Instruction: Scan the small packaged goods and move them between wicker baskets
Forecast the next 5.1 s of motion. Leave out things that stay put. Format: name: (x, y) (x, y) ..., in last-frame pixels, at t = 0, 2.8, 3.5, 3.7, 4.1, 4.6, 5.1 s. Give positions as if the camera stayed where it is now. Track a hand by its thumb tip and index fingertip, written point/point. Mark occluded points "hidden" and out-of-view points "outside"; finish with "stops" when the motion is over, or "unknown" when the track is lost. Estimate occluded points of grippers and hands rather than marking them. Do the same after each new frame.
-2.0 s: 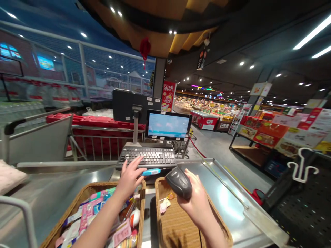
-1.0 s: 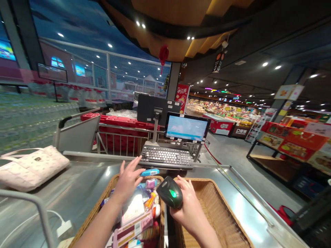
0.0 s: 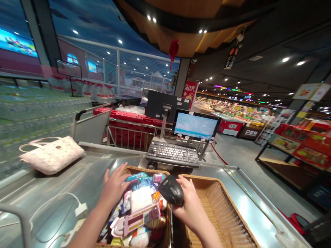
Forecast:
black barcode scanner: (171, 190) (241, 192) (243, 195) (243, 195) (240, 192) (227, 183) (201, 177)
small blue packet: (135, 178) (119, 184) stops
pale pink and clear small package: (190, 198) (190, 198) (227, 217) (234, 212) (240, 180) (196, 157) (175, 150)
left hand: (128, 180)/(131, 177) (201, 230)/(205, 218) (207, 211)/(208, 213) (212, 212)/(211, 214) (211, 184)/(211, 188) (181, 153)/(180, 157) (164, 148)/(163, 152)
right hand: (178, 207)/(167, 191) (244, 204)/(242, 186) (247, 208)/(244, 188) (246, 207)/(242, 189) (242, 203)/(239, 185) (230, 194)/(226, 177) (208, 191)/(198, 174)

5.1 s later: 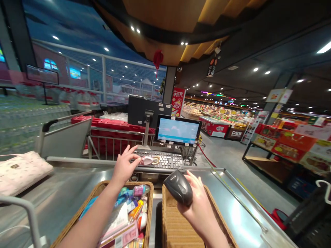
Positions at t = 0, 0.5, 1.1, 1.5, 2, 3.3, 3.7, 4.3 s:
black barcode scanner: (178, 187) (168, 192) (160, 195) (158, 196) (151, 202) (230, 207) (232, 204) (223, 203)
pale pink and clear small package: (151, 160) (141, 162) (134, 165) (128, 169) (114, 198) hidden hidden hidden
left hand: (140, 158)/(141, 162) (130, 160)/(130, 165) (123, 163)/(124, 168) (116, 168)/(117, 173) (102, 196)/(103, 200) unknown
right hand: (185, 202)/(175, 184) (175, 209)/(164, 190) (167, 213)/(155, 196) (164, 214)/(153, 197) (158, 220)/(147, 203) (234, 223)/(227, 200) (236, 218)/(230, 197) (228, 217)/(222, 195)

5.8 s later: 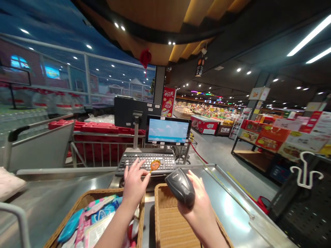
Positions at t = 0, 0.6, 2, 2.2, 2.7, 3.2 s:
black barcode scanner: (180, 187) (150, 200) (141, 208) (139, 209) (139, 220) (128, 246)
yellow-orange lollipop: (155, 165) (124, 173) (112, 177) (109, 178) (87, 201) (59, 242)
left hand: (148, 173)/(148, 178) (124, 181)/(125, 185) (115, 187)/(116, 191) (114, 188)/(114, 193) (93, 214)/(93, 220) outside
right hand: (185, 201)/(179, 179) (156, 217)/(146, 194) (144, 228)/(135, 205) (144, 229)/(133, 205) (137, 237)/(135, 207) outside/(121, 239)

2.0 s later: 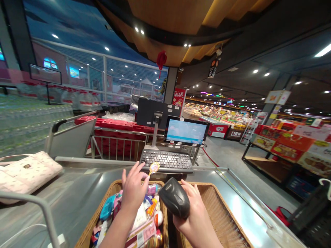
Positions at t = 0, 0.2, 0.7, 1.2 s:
black barcode scanner: (175, 198) (174, 198) (174, 208) (166, 228)
yellow-orange lollipop: (154, 167) (152, 168) (138, 186) (117, 217)
left hand: (147, 177)/(147, 181) (146, 178)/(146, 183) (130, 198)/(130, 204) (110, 236)/outside
right hand: (180, 215)/(169, 194) (179, 216)/(168, 194) (174, 221)/(169, 196) (163, 241)/(159, 221)

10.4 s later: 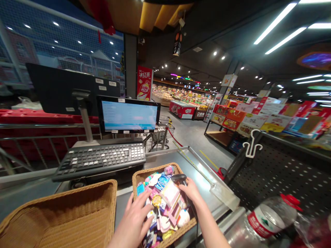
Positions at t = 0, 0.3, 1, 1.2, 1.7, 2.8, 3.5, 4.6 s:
black barcode scanner: (179, 179) (191, 177) (189, 186) (189, 189) (191, 189) (180, 201) (122, 201) (110, 209)
flat pink and white box: (170, 194) (170, 194) (171, 190) (170, 189) (158, 179) (135, 175) (107, 169) (88, 171)
left hand: (149, 216)/(153, 210) (162, 201)/(160, 189) (165, 194)/(162, 195) (164, 191)/(163, 195) (150, 179)/(148, 185) (122, 176)/(121, 182) (92, 168)/(91, 173) (69, 171)/(72, 176)
right hand: (181, 179)/(183, 175) (189, 183)/(189, 180) unknown

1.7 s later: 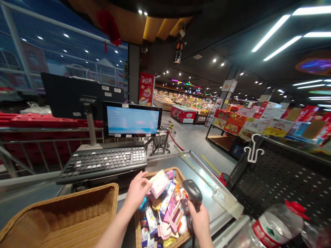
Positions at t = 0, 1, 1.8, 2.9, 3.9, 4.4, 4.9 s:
black barcode scanner: (192, 193) (181, 204) (125, 203) (113, 210) (97, 220) (87, 228) (108, 223)
flat pink and white box: (159, 183) (136, 178) (110, 172) (92, 173) (63, 238) outside outside
left hand: (151, 183)/(149, 189) (124, 179)/(122, 185) (96, 170)/(95, 176) (75, 172)/(77, 178) (45, 237)/(44, 243) outside outside
right hand: (189, 199)/(189, 198) (176, 214)/(177, 210) (130, 214)/(135, 188) (120, 226)/(119, 208) (105, 234)/(106, 213) (94, 239)/(100, 221) (113, 237)/(116, 223)

